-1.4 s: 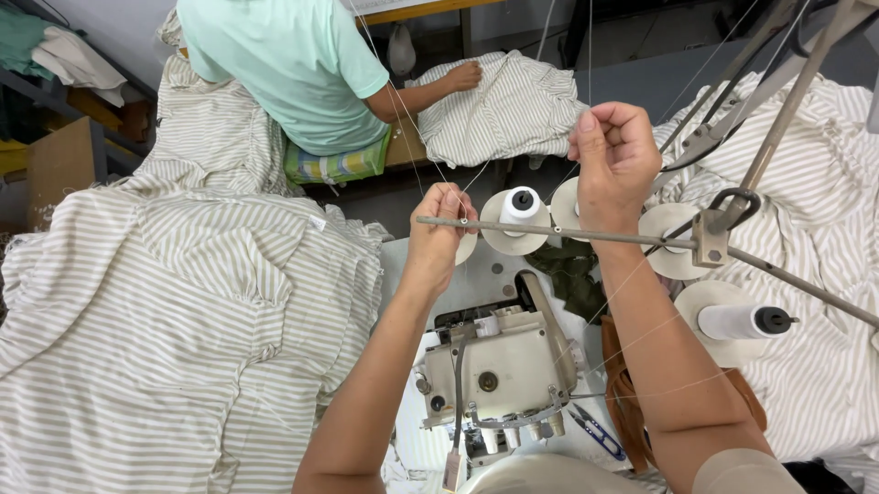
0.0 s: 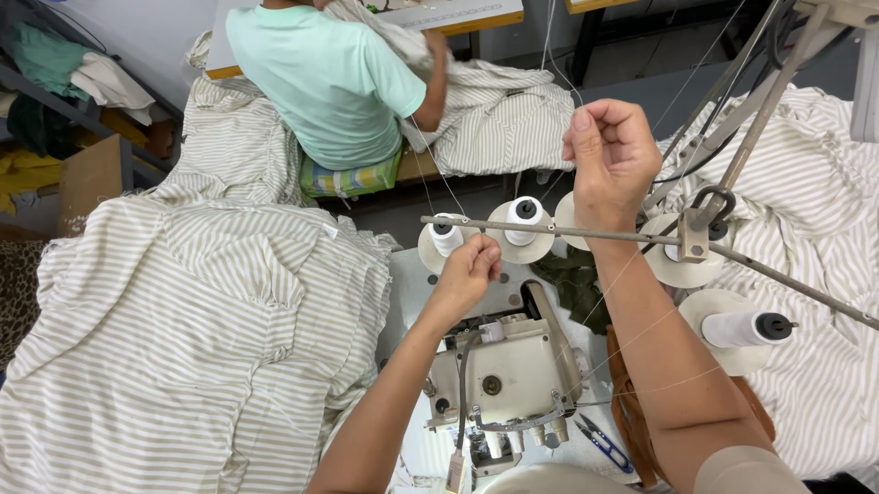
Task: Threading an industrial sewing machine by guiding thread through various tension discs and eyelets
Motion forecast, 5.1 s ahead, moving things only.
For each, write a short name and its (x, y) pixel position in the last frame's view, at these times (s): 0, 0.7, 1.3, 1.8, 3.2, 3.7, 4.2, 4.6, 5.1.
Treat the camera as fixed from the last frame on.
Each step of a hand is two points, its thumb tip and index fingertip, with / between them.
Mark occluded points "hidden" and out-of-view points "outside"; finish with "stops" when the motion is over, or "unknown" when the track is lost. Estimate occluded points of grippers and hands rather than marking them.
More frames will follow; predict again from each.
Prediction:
white sewing thread: (474, 229) (474, 245) (476, 234) (479, 231) (514, 242) (519, 258) (512, 251) (500, 220) (522, 175)
left hand: (495, 246)/(501, 262) (486, 261)/(489, 274) (488, 239)/(496, 251) (485, 231)/(495, 239) (541, 278)/(510, 247) (528, 274)/(515, 260) (503, 278)/(515, 268) (495, 271)/(501, 252) (504, 184)/(512, 173)
right hand: (581, 109)/(580, 113) (589, 114)/(586, 120) (572, 172)/(580, 164) (528, 228)/(524, 218) (528, 227)/(523, 228) (521, 248)/(517, 245) (527, 193)/(549, 159) (565, 178)/(549, 190) (561, 189)/(546, 197)

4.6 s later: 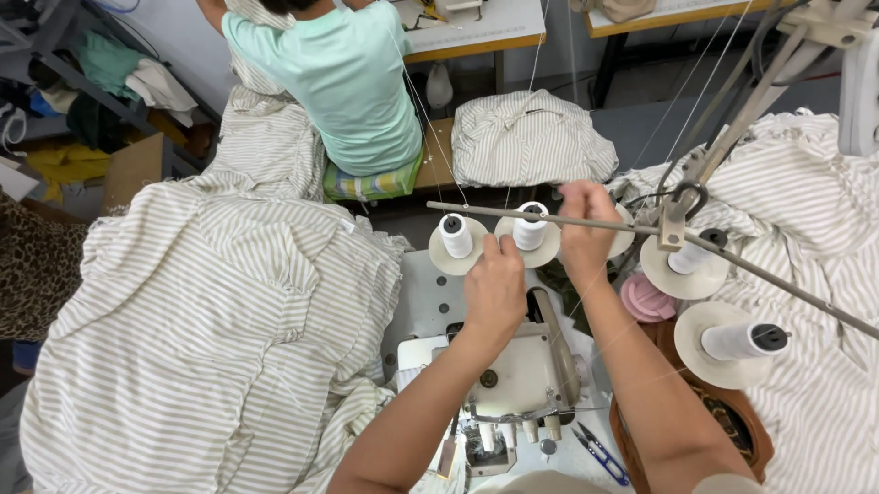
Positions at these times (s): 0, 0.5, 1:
white sewing thread: (505, 220) (529, 180) (528, 189)
left hand: (498, 269)/(505, 250) (513, 189)/(522, 179) (512, 195)/(519, 188)

